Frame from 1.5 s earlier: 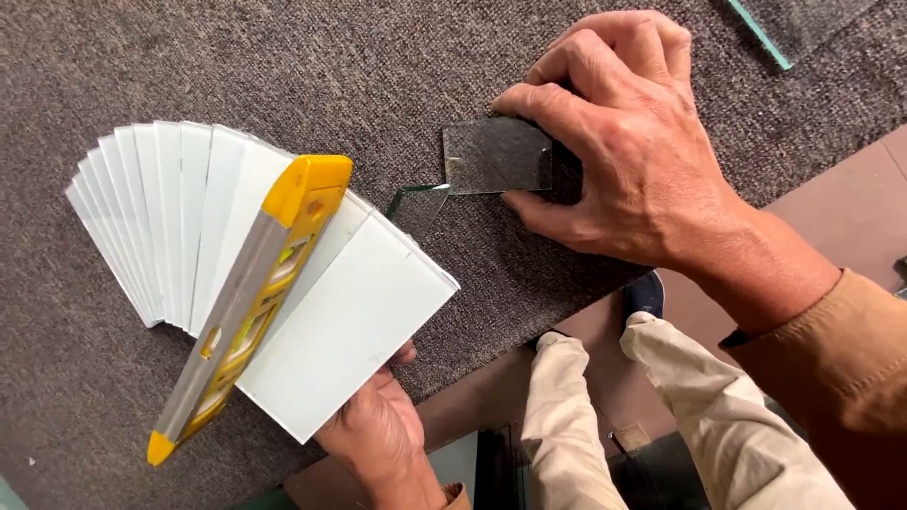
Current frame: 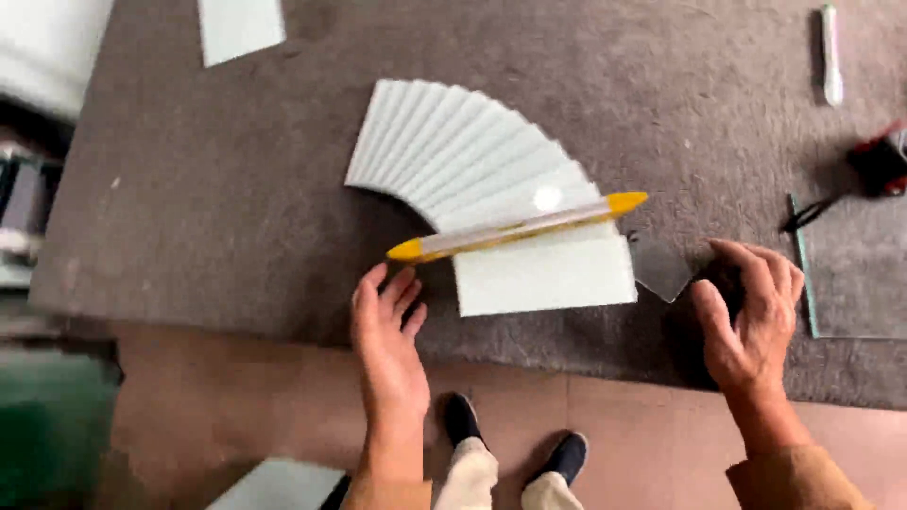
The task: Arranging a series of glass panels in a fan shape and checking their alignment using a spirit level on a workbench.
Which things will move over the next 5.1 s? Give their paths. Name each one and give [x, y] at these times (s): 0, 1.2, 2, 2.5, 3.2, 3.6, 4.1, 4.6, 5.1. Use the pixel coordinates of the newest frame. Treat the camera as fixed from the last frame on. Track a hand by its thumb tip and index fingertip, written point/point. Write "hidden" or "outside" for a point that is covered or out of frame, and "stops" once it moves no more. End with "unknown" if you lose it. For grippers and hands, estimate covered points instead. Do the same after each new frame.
yellow spirit level: [517, 228] [517, 228] [517, 228] [517, 228] [517, 228] [517, 228] [517, 228] [517, 228] [503, 201]
left hand: [362, 290]/[384, 265] [396, 176]/[408, 193] [418, 177]/[429, 189] [444, 171]/[461, 178] [439, 213]/[428, 242] [430, 197]/[426, 217] [419, 194]/[431, 200] [423, 184]/[434, 190] [397, 194]/[419, 219]
right hand: [701, 286]/[713, 247] [535, 108]/[537, 111] [530, 123]/[533, 150] [545, 103]/[548, 127] [516, 135]/[510, 150] [522, 135]/[513, 148] [514, 134]/[508, 142] [514, 124]/[507, 141] [583, 108]/[584, 125]

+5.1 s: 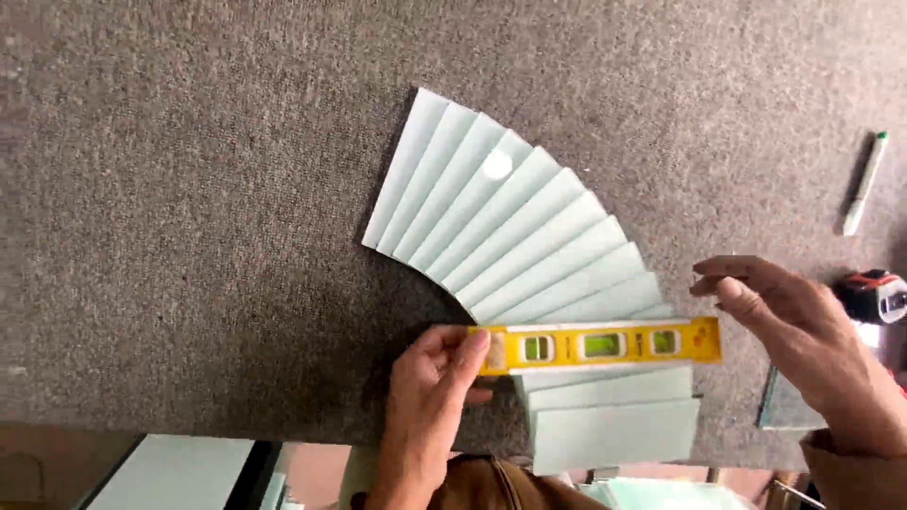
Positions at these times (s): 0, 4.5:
yellow spirit level: [595, 346] [642, 310]
left hand: [483, 334]/[489, 343] [472, 504]/[447, 489]
right hand: [720, 282]/[694, 274] [697, 443]/[705, 431]

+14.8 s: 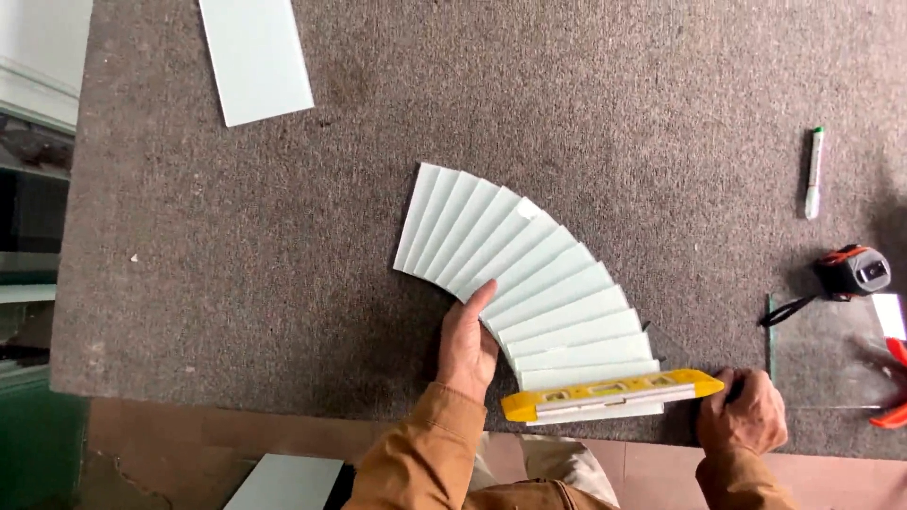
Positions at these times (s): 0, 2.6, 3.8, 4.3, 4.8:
orange caulking gun: [894, 385] [894, 385] outside outside outside
left hand: [496, 284]/[488, 275] outside/[786, 479] outside outside outside
right hand: [729, 375]/[733, 387] outside outside outside outside

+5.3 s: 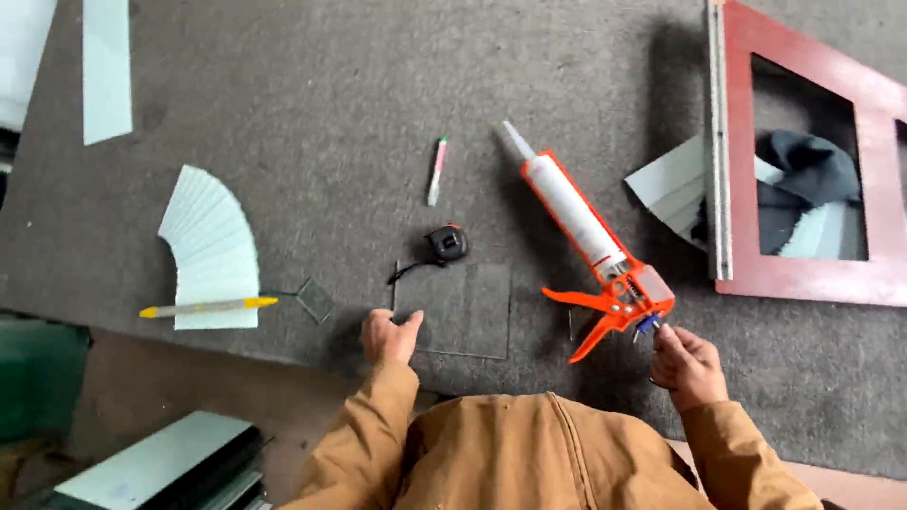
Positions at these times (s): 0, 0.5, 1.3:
orange caulking gun: [588, 238] [602, 225] [606, 227]
clear rectangular glass sheet: [452, 310] [460, 321] [367, 203]
left hand: [421, 315]/[391, 318] [417, 315]/[418, 323] [366, 241]/[367, 234]
right hand: [665, 326]/[655, 350] [669, 325]/[665, 337] [687, 343]/[713, 326]

